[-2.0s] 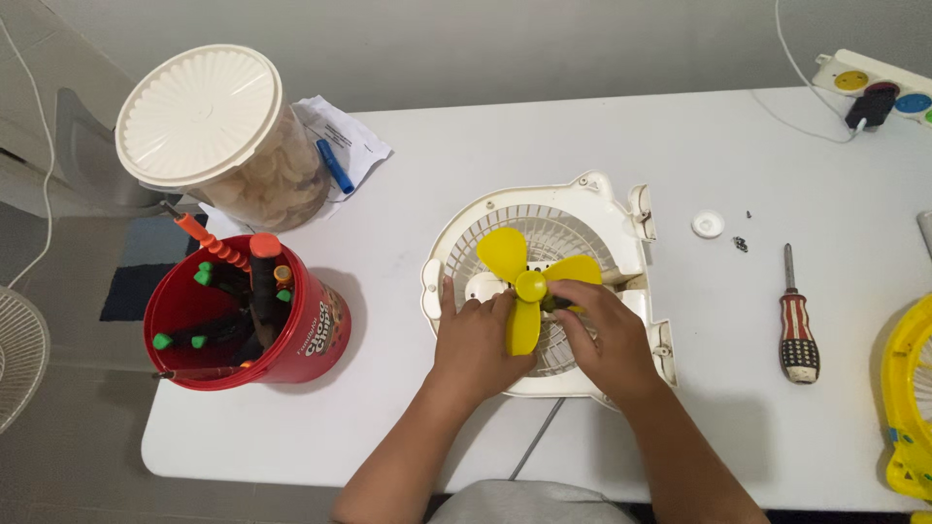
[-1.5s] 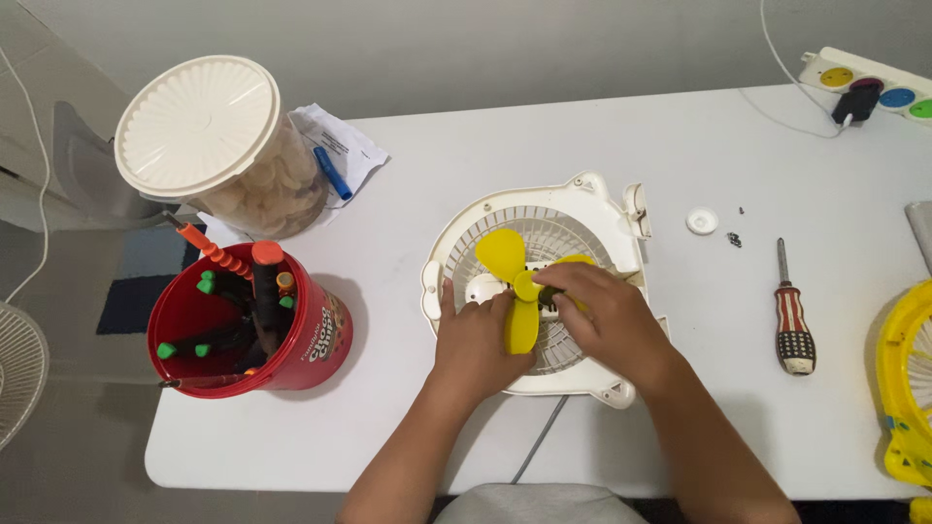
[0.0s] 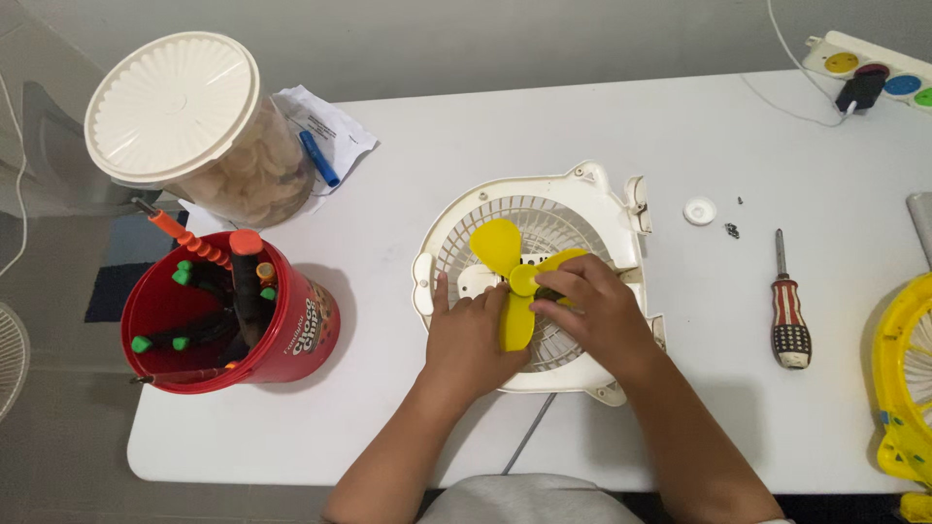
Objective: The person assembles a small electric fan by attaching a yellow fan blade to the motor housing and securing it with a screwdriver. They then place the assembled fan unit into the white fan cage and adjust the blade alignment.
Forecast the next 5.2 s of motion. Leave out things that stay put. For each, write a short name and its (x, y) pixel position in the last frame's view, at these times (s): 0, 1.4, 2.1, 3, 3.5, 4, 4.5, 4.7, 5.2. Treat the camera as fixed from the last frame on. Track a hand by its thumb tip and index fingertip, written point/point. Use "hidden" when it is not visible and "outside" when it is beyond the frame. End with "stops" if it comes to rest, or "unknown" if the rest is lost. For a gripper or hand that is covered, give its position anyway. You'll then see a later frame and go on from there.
right hand: (535, 312)/(542, 270) (544, 300)/(547, 259) (554, 297)/(550, 263) (553, 303)/(551, 267) (548, 310)/(548, 283) (542, 314)/(549, 282) (552, 312)/(553, 286) (543, 316)/(546, 294) (549, 308)/(558, 285)

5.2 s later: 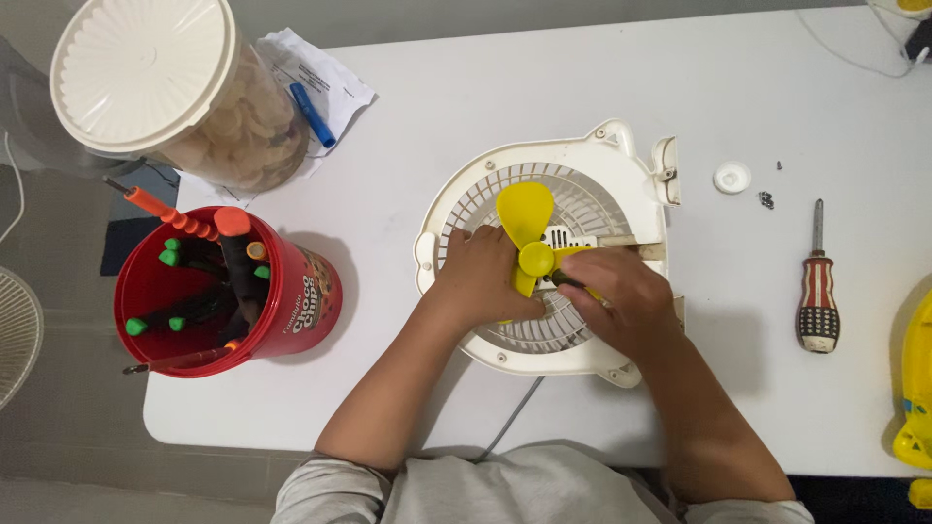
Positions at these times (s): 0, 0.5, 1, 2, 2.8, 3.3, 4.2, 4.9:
black-handled screwdriver: (564, 277) (567, 281) (562, 281) (564, 280) (562, 288) (567, 284) (570, 283) (567, 297)
right hand: (559, 288)/(569, 265) (569, 291)/(566, 270) (556, 293)/(564, 271) (572, 287)/(574, 268) (569, 299)/(569, 280) (553, 295)/(562, 267) (558, 295)/(570, 274) (551, 310)/(560, 285)

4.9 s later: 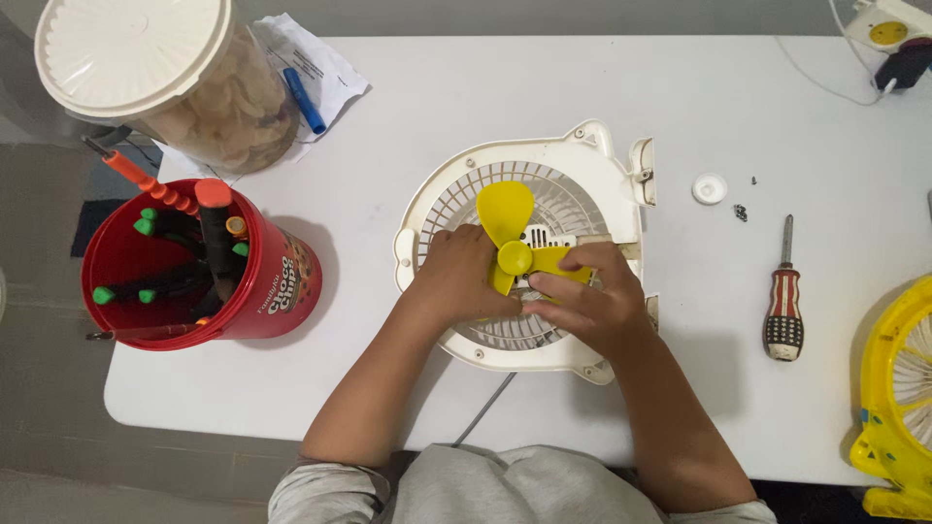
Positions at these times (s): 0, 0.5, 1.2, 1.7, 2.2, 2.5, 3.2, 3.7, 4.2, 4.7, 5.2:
right hand: (526, 305)/(535, 280) (529, 301)/(538, 290) (531, 307)/(538, 288) (530, 303)/(533, 282) (536, 297)/(540, 279) (530, 299)/(539, 279) (538, 296)/(542, 287) (530, 299)/(537, 289) (537, 292)/(550, 276) (545, 298)/(547, 279) (530, 303)/(540, 278)

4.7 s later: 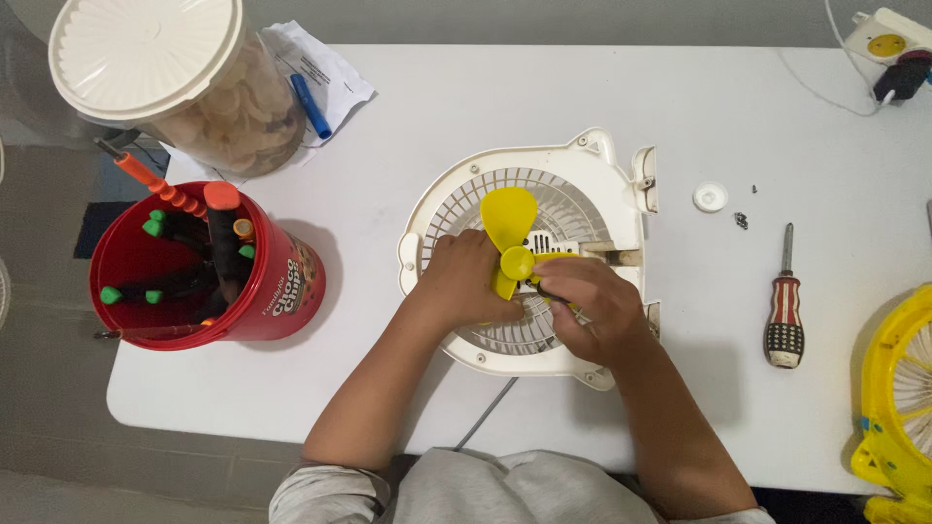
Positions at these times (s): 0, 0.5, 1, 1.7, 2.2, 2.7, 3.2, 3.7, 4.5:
black-handled screwdriver: (550, 293) (544, 299) (546, 285) (549, 281) (637, 260) (539, 265) (535, 274) (534, 273) hidden
right hand: (548, 302)/(550, 283) (533, 306)/(543, 281) (544, 293)/(553, 271) (546, 291)/(552, 267) (605, 275)/(599, 268) (539, 298)/(538, 282) (549, 301)/(541, 288) stops

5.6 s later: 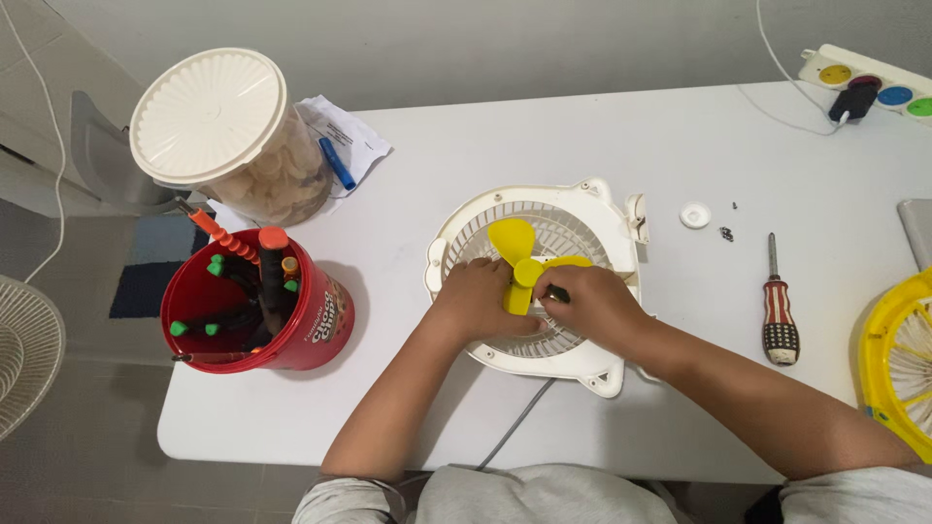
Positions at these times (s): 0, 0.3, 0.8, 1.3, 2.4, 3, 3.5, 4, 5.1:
black-handled screwdriver: (556, 294) (577, 278) (850, 184) (785, 185) (593, 373) (598, 361) (583, 297) (557, 298) (541, 312)
long metal screw: hidden hidden (796, 190) (765, 212) (738, 211) stops
left hand: (537, 334)/(508, 288) (540, 334)/(509, 283) (535, 330)/(513, 261) (519, 327)/(508, 271) (517, 352)/(507, 295) (503, 353)/(494, 304) (538, 342)/(502, 268) (539, 343)/(509, 280) (540, 341)/(515, 281)
right hand: (545, 304)/(543, 296) (560, 293)/(560, 285) (802, 182)/(813, 174) (765, 212)/(774, 200) (561, 370)/(551, 345) (580, 368)/(576, 346) (566, 304)/(603, 272) (546, 315)/(559, 281) (533, 332)/(531, 296)

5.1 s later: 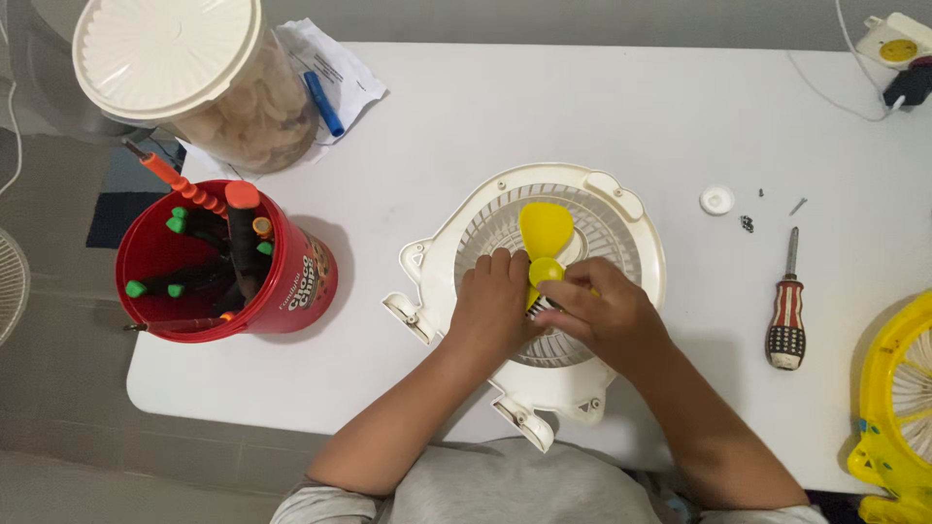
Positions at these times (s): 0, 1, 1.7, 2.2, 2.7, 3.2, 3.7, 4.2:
right hand: (542, 324)/(544, 286) (572, 327)/(555, 308) (568, 325)/(559, 306) (560, 325)/(569, 294) (555, 309)/(565, 290) (567, 315)/(570, 301) (547, 318)/(552, 292) (565, 315)/(571, 293)

